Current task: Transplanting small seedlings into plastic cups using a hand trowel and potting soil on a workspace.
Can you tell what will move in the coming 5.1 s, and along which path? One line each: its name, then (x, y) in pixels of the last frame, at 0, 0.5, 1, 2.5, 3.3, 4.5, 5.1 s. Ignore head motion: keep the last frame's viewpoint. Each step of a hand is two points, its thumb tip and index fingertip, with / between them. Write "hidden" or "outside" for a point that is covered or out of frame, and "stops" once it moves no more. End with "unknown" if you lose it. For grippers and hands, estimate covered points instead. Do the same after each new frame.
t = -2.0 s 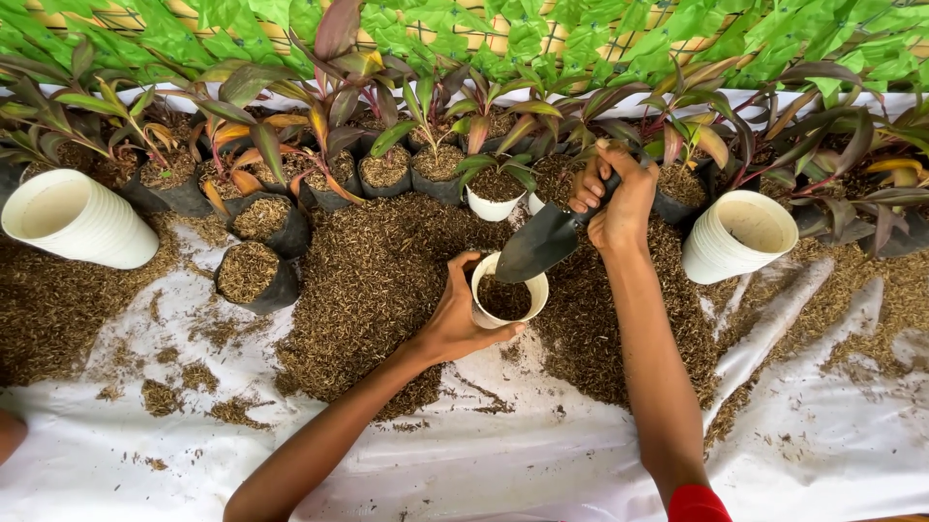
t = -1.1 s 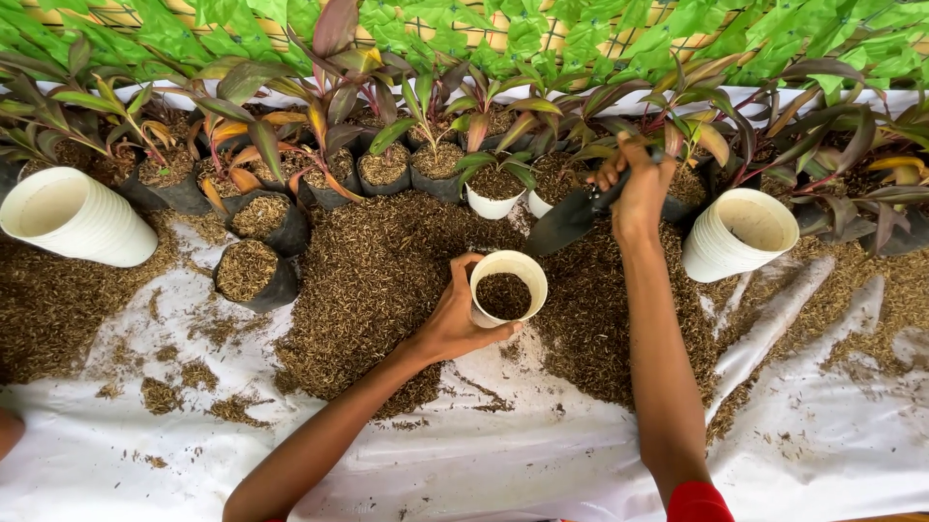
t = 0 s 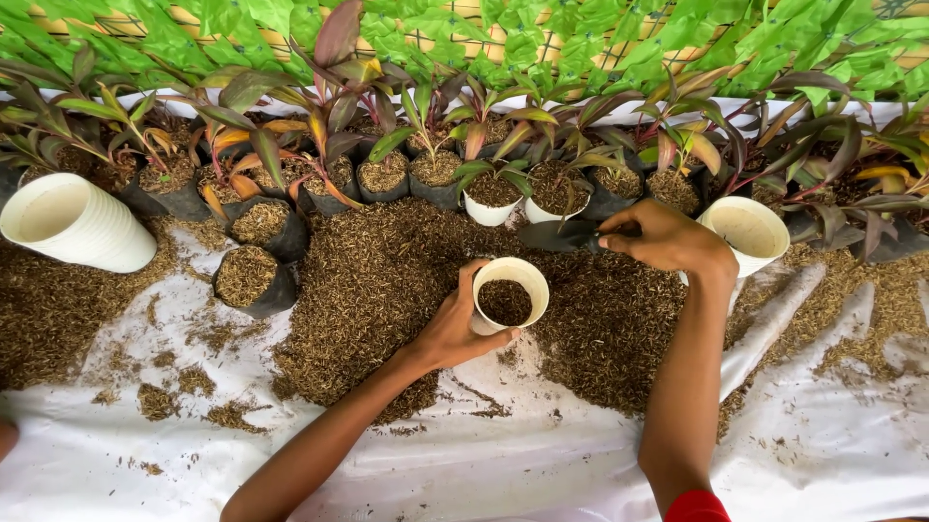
black hand trowel: (581, 235) (546, 241) (512, 245) (539, 226) (571, 240) (569, 225) (536, 233)
right hand: (609, 248)/(601, 239) (574, 259)/(569, 244) (528, 257)/(521, 248) (594, 239)/(564, 221) (618, 248)/(591, 232) (594, 212)/(590, 178) (549, 203)/(560, 179)

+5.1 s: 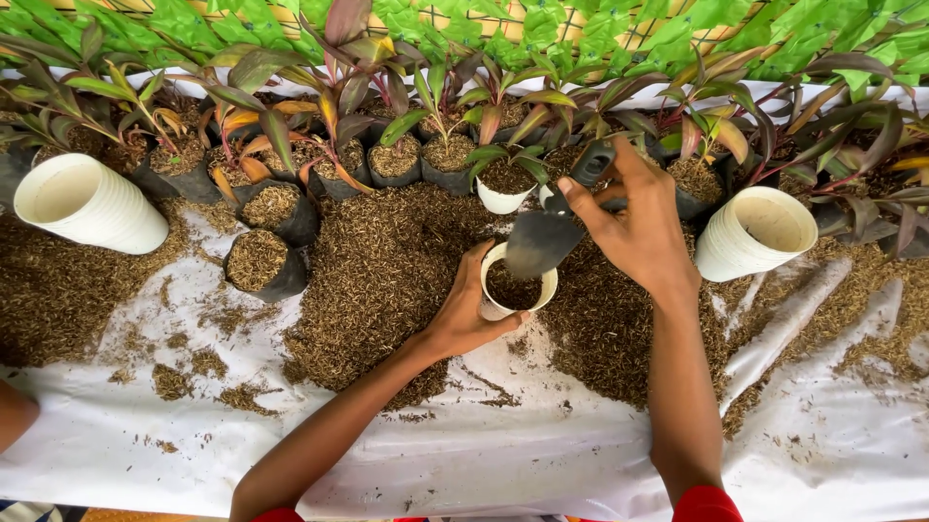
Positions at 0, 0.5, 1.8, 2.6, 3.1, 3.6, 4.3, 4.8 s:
black hand trowel: (553, 222) (543, 236) (524, 243) (520, 246) (520, 257) (520, 257) (522, 249) (519, 245)
right hand: (568, 191)/(580, 166) (552, 197)/(559, 170) (530, 224)/(535, 205) (530, 228)/(530, 209) (517, 234)/(521, 221) (515, 236)/(524, 222) (517, 215)/(532, 204) (521, 223)/(532, 201)

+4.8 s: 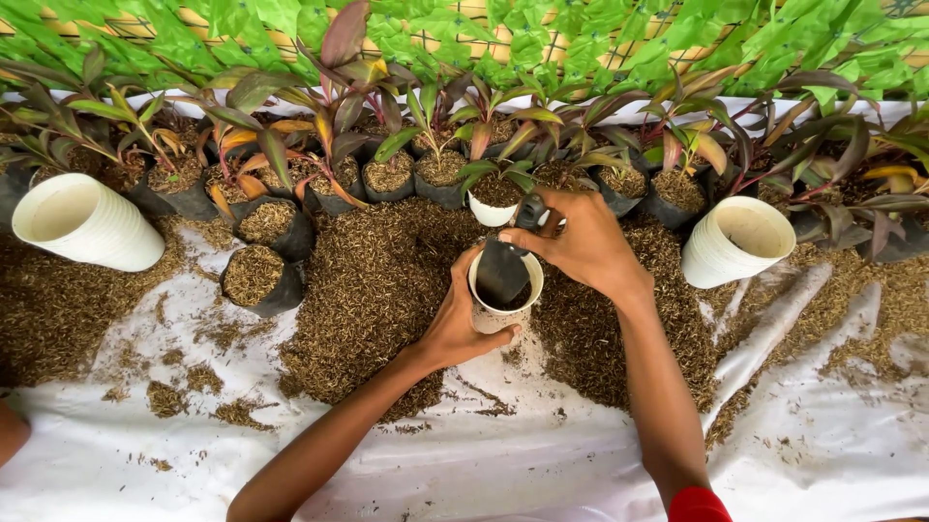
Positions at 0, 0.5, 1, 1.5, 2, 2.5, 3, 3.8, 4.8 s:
black hand trowel: (509, 255) (516, 233) (508, 249) (512, 237) (507, 251) (513, 227) (506, 252) (507, 243) (511, 241)
left hand: (512, 331)/(481, 249) (508, 321)/(477, 253) (511, 320)/(476, 257) (508, 321)/(474, 257) (506, 323)/(471, 245) (497, 313)/(466, 240) (492, 314)/(468, 245) (495, 318)/(471, 250) (505, 319)/(468, 247)
right hand: (510, 234)/(520, 213) (519, 205)/(536, 200) (509, 227)/(524, 227) (512, 210)/(530, 215) (507, 223)/(521, 222) (522, 187)/(543, 199) (505, 228)/(517, 227) (497, 206)/(519, 223) (510, 201)/(524, 223)

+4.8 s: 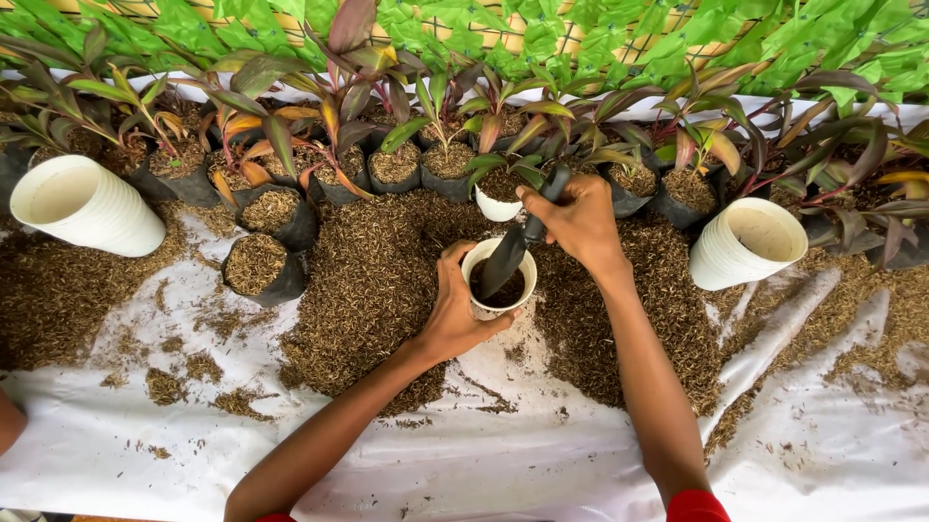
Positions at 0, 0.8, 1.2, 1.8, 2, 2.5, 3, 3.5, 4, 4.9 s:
black hand trowel: (520, 238) (516, 234) (513, 235) (515, 232) (511, 240) (524, 237) (541, 233) (536, 236) (527, 233) (516, 235)
right hand: (520, 197)/(533, 219) (523, 189)/(535, 211) (514, 187)/(532, 215) (511, 195)/(532, 226) (510, 216)/(535, 240) (516, 208)/(540, 230) (524, 199)/(553, 224) (522, 208)/(552, 228) (512, 211)/(542, 235) (515, 215)/(523, 203)

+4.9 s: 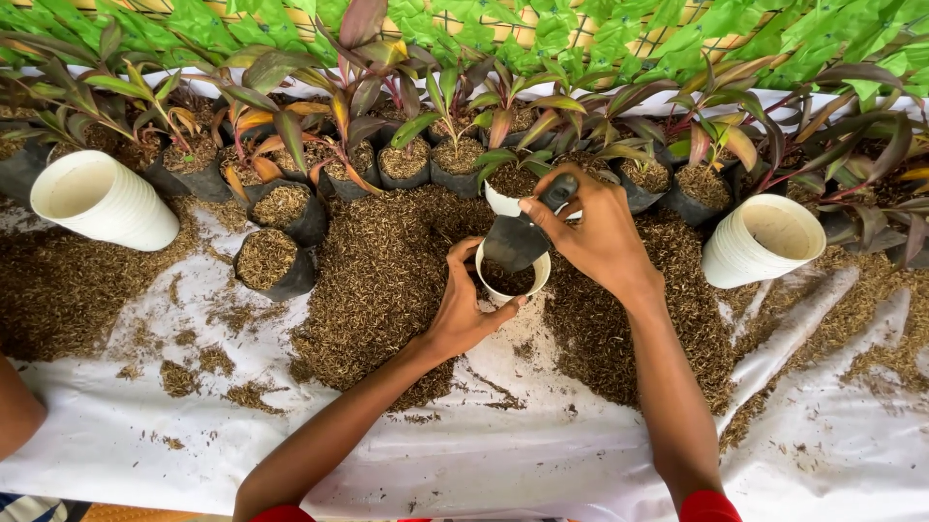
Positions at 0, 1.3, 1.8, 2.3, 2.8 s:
right hand: (526, 210)/(535, 198) (531, 222)/(547, 215) (534, 219)/(548, 207) (528, 215)/(542, 202) (533, 206)/(543, 194)

